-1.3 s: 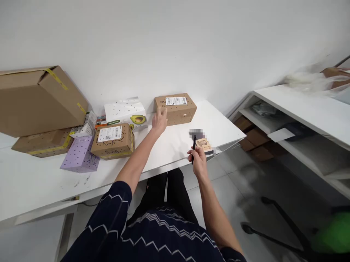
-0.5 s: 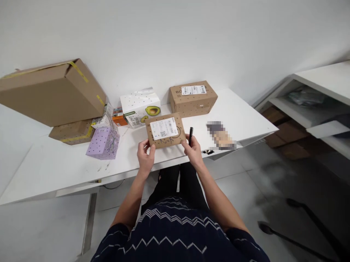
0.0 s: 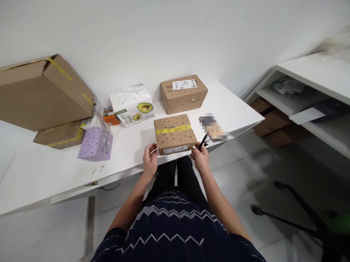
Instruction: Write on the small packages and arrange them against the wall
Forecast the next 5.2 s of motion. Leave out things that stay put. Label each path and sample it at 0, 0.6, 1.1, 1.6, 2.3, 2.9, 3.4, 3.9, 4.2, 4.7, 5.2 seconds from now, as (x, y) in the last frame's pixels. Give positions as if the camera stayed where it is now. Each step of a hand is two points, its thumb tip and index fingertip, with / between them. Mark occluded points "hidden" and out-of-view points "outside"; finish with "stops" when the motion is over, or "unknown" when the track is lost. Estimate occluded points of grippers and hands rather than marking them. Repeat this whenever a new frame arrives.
small cardboard box with yellow tape and '22' print: (174, 135) (172, 132) (171, 132) (172, 133) (169, 132) (168, 132) (168, 132) (168, 131) (171, 132) stops
black pen: (202, 143) (202, 138) (199, 141) (222, 139) (198, 120) (187, 123) (186, 123) (187, 122) (217, 115) hidden hidden
left hand: (156, 151)/(154, 145) (157, 143)/(155, 135) (158, 151)/(154, 142) (166, 149)/(169, 146) (171, 145)/(174, 141) (174, 145)/(175, 138) stops
right hand: (192, 147)/(192, 143) (191, 139)/(191, 137) (188, 145)/(189, 140) (210, 137)/(206, 135) (183, 117)/(182, 119) (174, 126)/(175, 129) (174, 126)/(174, 130) (174, 125)/(175, 128) (200, 112)/(197, 116) (186, 134)/(186, 133) (204, 128)/(212, 124)

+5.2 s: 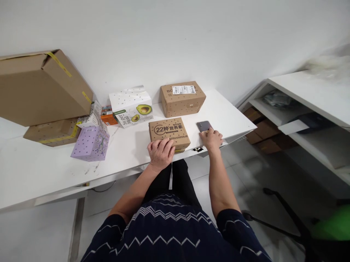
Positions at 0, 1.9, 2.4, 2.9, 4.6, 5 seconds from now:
small cardboard box with yellow tape and '22' print: (169, 135) (180, 133) hidden hidden (171, 122) (189, 80)
smartphone with illustrated case: (207, 130) (168, 155) (168, 153) (185, 146) (200, 135) (200, 135)
left hand: (173, 147)/(173, 141) (193, 157)/(192, 145) unknown
right hand: (201, 133)/(209, 129) (177, 143)/(158, 142) (176, 142)/(157, 141) (196, 139)/(175, 135) unknown

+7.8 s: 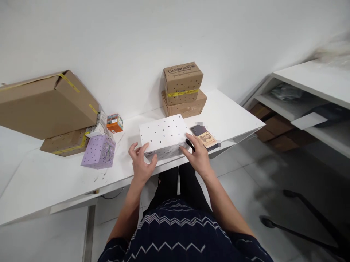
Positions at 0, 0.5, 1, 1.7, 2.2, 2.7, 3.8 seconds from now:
black pen: (190, 145) (191, 148) (189, 156) (225, 158) (206, 127) (195, 125) (189, 126)
left hand: (154, 155)/(147, 144) (156, 153)/(151, 146) (158, 165)/(158, 162) (151, 161)/(156, 162) (159, 142)/(165, 146) (168, 145)/(174, 144) (177, 151)/(176, 144)
right hand: (183, 147)/(186, 134) (182, 146)/(186, 137) (185, 155)/(188, 150) (219, 150)/(211, 149) (205, 120)/(191, 123) (182, 126)/(182, 129) (177, 129)/(176, 135)

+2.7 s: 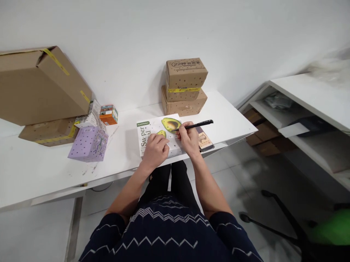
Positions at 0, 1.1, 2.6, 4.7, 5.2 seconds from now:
smartphone with illustrated case: (204, 140) (204, 140) (204, 140) (166, 148) (166, 148)
white avocado-print box: (160, 136) (160, 136) (159, 135) hidden (147, 134)
left hand: (164, 143)/(170, 143) (173, 150)/(172, 142) (169, 147)/(168, 140) unknown
right hand: (181, 125)/(180, 128) (175, 127)/(173, 133) unknown

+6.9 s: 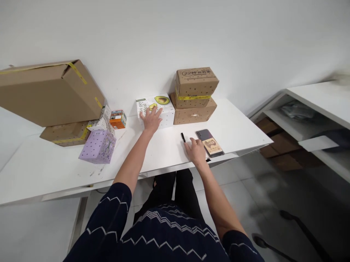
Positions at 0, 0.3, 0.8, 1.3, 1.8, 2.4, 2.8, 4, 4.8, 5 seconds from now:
black pen: (184, 139) (183, 138) (181, 141) (180, 140) (180, 139) (180, 138) (180, 139) (200, 144) (197, 141) (190, 141)
small orange and teal box: (118, 119) (118, 119) (125, 118) (134, 148) (167, 143) (168, 148) (169, 149) (173, 149) stops
left hand: (161, 118)/(163, 109) (138, 115)/(136, 109) (129, 123)/(123, 118) (134, 151)/(124, 138) (167, 147)/(164, 135) (162, 146)/(159, 137) (161, 141)/(160, 140) (174, 159)/(165, 141) (177, 159)/(180, 154) (176, 158)/(177, 155)
right hand: (186, 143)/(191, 138) (183, 145)/(183, 140) (183, 145)/(183, 140) (183, 144)/(183, 145) (183, 144)/(182, 144) (183, 144)/(183, 144) (184, 144)/(183, 144) (199, 139)/(199, 144) (185, 136)/(182, 137) (178, 140)/(177, 142)

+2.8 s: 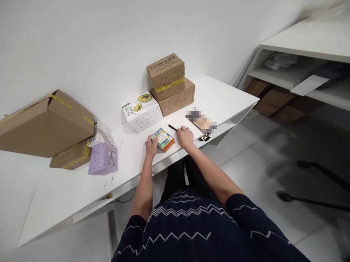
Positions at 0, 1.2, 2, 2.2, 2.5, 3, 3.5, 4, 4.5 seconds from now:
black pen: (174, 129) (189, 126) (184, 124) (179, 127) (177, 130) (174, 132) (172, 131) (181, 127) (176, 124)
left hand: (156, 136)/(156, 136) (172, 148)/(159, 135) (174, 146)/(175, 142) (174, 147)/(174, 144) stops
right hand: (179, 132)/(178, 133) (187, 122)/(190, 127) (172, 124)/(171, 126) (168, 130)/(168, 132) (167, 133)/(168, 138) (165, 134)/(168, 141) (164, 134)/(169, 141) (170, 127)/(170, 132) (174, 130)/(177, 127)

